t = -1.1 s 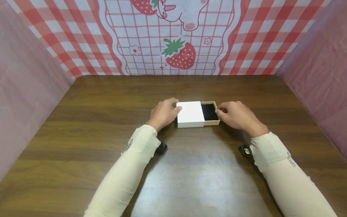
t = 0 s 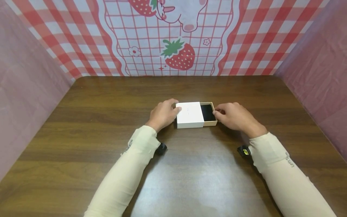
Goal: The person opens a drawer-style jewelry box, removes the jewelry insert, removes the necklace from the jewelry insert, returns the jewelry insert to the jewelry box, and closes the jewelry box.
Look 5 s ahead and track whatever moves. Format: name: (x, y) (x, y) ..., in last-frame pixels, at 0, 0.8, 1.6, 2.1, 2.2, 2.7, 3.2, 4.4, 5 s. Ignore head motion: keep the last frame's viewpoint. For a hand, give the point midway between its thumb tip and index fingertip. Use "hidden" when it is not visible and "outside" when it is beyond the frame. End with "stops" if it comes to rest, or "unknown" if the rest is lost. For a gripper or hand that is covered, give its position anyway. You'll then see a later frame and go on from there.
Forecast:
right hand: (216, 113) (214, 114) (214, 114) (213, 114) (213, 114) (213, 114) (212, 115) (210, 117) (210, 117)

